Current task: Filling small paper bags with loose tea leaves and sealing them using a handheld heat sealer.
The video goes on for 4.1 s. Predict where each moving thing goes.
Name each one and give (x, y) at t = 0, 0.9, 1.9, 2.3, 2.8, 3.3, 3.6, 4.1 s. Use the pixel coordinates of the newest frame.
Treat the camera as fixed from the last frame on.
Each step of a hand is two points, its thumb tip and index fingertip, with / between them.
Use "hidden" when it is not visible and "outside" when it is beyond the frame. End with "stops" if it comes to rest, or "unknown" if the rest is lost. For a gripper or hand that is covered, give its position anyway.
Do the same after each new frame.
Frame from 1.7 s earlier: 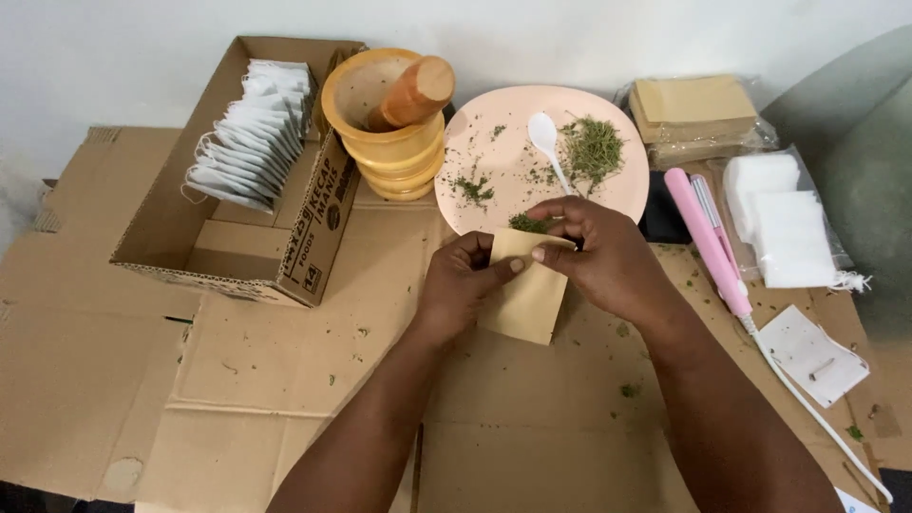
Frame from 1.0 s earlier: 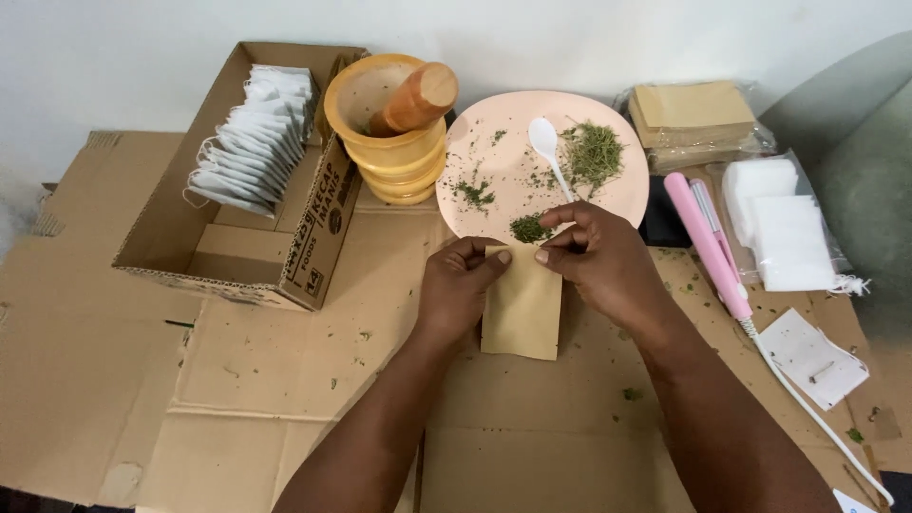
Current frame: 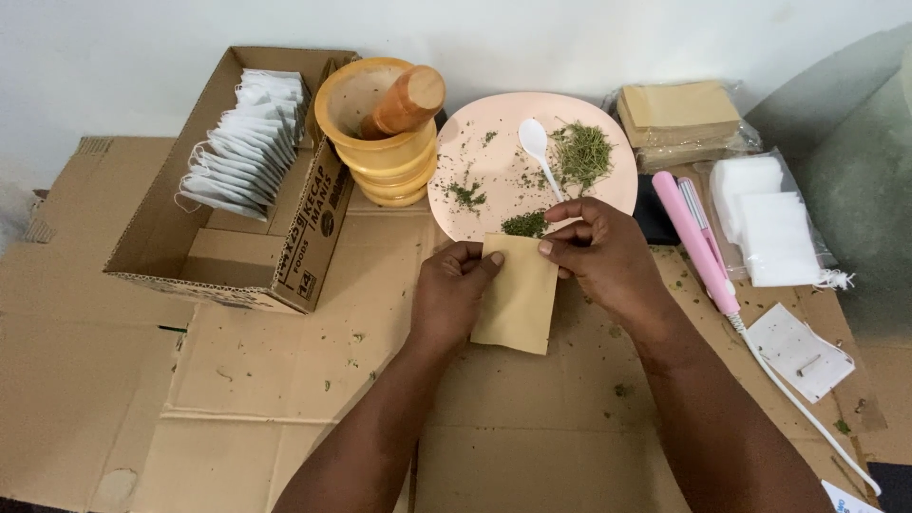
small brown paper bag: (514, 295) (512, 298) (516, 315) (518, 322) stops
pink handheld heat sealer: (695, 242) (700, 244) (592, 279) (580, 288) stops
left hand: (501, 250)/(504, 250) (498, 258)/(496, 259) (510, 265)/(512, 264) (515, 267)/(515, 269) stops
right hand: (548, 249)/(547, 222) (689, 260)/(704, 270) (590, 291)/(581, 265) (571, 304)/(568, 268) (571, 302)/(568, 274) stops

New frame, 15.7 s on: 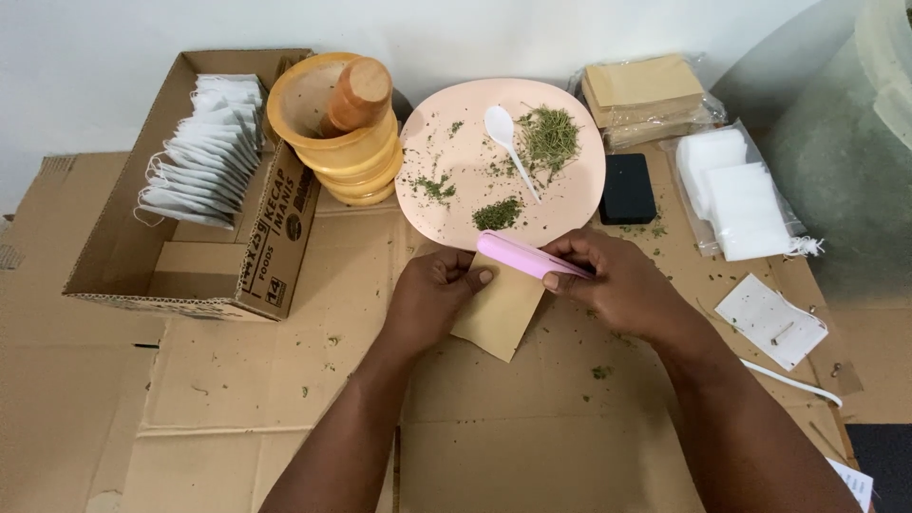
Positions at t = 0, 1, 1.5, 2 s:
pink handheld heat sealer: (550, 266) (551, 262) (668, 199) (665, 210)
right hand: (548, 274)/(546, 256) (548, 276)/(546, 251) (649, 199)/(681, 186) (649, 216)/(677, 188)

